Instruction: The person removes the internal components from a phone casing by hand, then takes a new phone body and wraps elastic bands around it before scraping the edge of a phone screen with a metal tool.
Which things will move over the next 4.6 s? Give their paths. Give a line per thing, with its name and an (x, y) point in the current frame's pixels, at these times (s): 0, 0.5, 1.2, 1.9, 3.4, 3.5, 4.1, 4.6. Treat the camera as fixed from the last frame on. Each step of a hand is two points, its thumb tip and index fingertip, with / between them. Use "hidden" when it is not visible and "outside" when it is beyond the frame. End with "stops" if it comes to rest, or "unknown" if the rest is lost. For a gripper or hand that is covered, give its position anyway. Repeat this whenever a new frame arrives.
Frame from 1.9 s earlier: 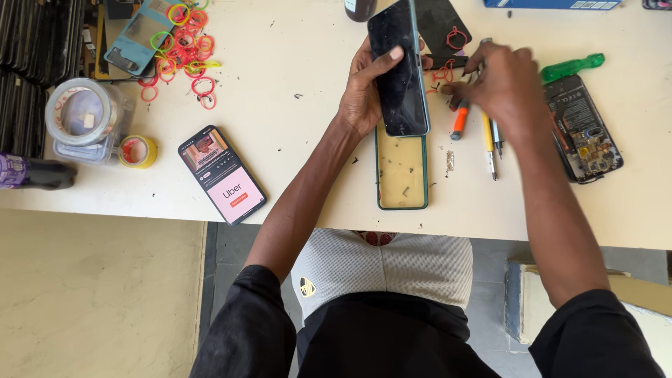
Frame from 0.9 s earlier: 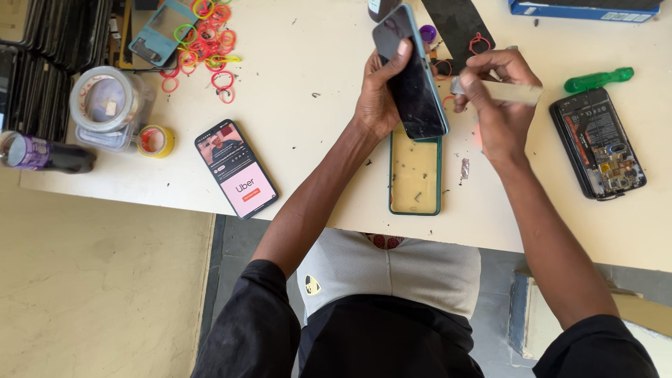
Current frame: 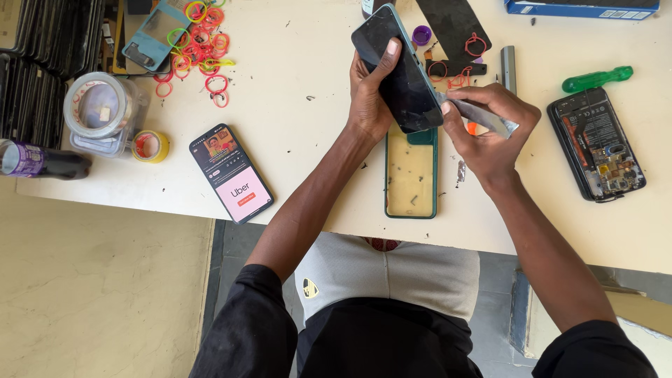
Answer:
blue-edged smartphone with black screen: (398, 69) (397, 70) (402, 74) (409, 77) (422, 105) (423, 106) (424, 109) (430, 116)
flat metal scraping tool: (479, 116) (463, 123) (477, 113) (481, 111) (503, 92) (499, 94) (500, 93) (490, 106)
left hand: (395, 49)/(392, 42) (399, 50)/(397, 47) (407, 58)/(407, 47) (389, 46)/(413, 51) (424, 61)/(410, 65) (424, 60)/(410, 66) (438, 66)/(416, 70) (446, 72)/(421, 77)
right hand: (446, 104)/(454, 95) (442, 103)/(450, 95) (444, 95)/(455, 90) (444, 95)/(461, 86) (465, 87)/(477, 73) (462, 88)/(471, 76) (460, 86)/(472, 75) (459, 83)/(471, 83)

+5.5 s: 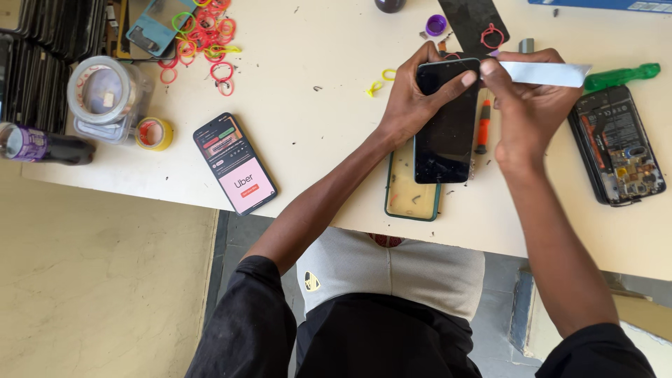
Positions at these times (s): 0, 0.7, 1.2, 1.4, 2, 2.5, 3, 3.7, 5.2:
blue-edged smartphone with black screen: (445, 121) (412, 107) (191, 146) (155, 160) (161, 167) (176, 158) (357, 116) (384, 113) (384, 127)
flat metal scraping tool: (538, 73) (508, 60) (264, 107) (229, 117) (248, 140) (261, 97) (466, 39) (482, 56) (460, 82)
left hand: (469, 79)/(443, 77) (442, 68)/(434, 54) (190, 114)/(189, 85) (131, 122)/(131, 98) (148, 130)/(149, 117) (170, 123)/(174, 98) (397, 102)/(395, 81) (425, 104)/(415, 85) (412, 58)/(403, 56)
right hand: (485, 67)/(506, 61) (478, 59)/(469, 51) (252, 112)/(243, 108) (222, 125)/(223, 119) (241, 172)/(245, 157) (243, 119)/(251, 119) (464, 29)/(446, 37) (449, 64)/(454, 55) (427, 82)/(433, 77)

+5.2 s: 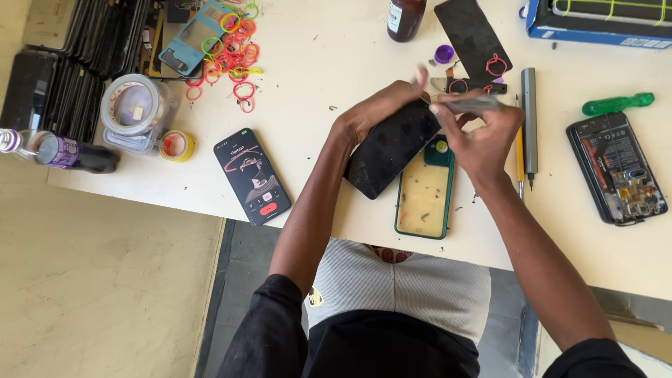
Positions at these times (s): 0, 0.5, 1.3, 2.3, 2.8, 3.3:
blue-edged smartphone with black screen: (394, 147) (390, 147) (394, 150) (443, 87) (401, 78) (390, 79)
flat metal scraping tool: (467, 105) (459, 101) (459, 94) (552, 88) (476, 128) (475, 128)
left hand: (422, 84)/(410, 84) (400, 72)/(410, 89) (398, 65)/(432, 97) (413, 104)/(410, 75) (380, 63)/(391, 59) (375, 64)/(390, 60)
right hand: (437, 104)/(443, 100) (426, 103)/(434, 101) (422, 104)/(424, 103) (507, 70)/(511, 63) (438, 105)/(446, 107) (436, 108)/(443, 104)

